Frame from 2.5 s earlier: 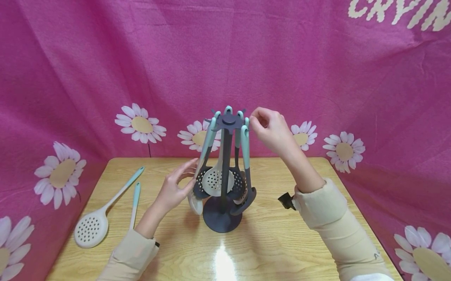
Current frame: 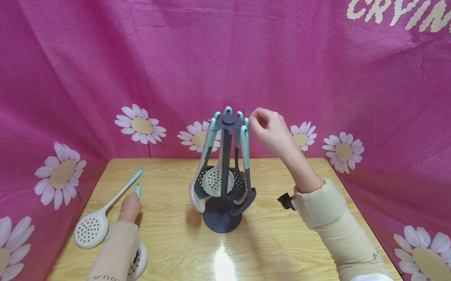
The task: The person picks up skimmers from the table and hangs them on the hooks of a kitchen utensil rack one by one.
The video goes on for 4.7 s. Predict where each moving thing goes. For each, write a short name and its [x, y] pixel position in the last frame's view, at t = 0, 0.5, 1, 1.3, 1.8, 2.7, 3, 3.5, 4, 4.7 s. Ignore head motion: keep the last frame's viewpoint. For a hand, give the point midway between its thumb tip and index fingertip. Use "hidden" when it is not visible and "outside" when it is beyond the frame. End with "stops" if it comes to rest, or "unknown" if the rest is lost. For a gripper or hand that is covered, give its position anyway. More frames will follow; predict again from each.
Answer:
white skimmer with mint handle: [134, 227] [139, 216] [145, 204] [150, 187] [157, 169] [179, 170] [186, 174] [192, 177] [195, 178] [202, 178]

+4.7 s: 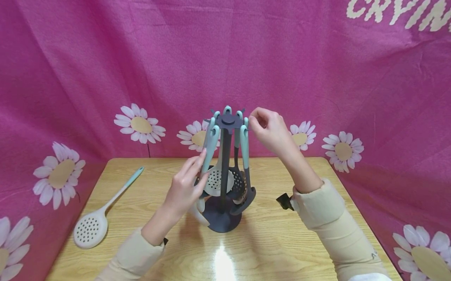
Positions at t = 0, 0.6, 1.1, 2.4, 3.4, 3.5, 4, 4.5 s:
white skimmer with mint handle: [106, 207] [106, 207] [106, 207] [106, 207] [108, 205] [108, 205] [111, 207] [117, 212]
left hand: [212, 163] [214, 164] [214, 165] [146, 173] [134, 192] [134, 192] [134, 191] [140, 192]

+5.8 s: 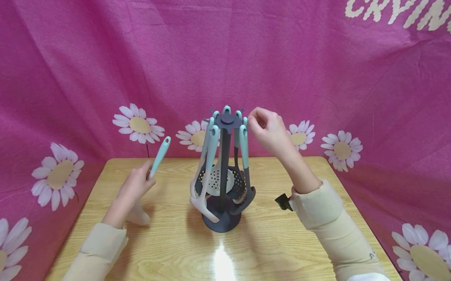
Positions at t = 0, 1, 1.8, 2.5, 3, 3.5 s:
white skimmer with mint handle: [146, 185] [177, 189] [210, 191] [219, 191] [223, 187] [224, 185]
left hand: [159, 173] [188, 182] [218, 186] [226, 184] [229, 180] [230, 178]

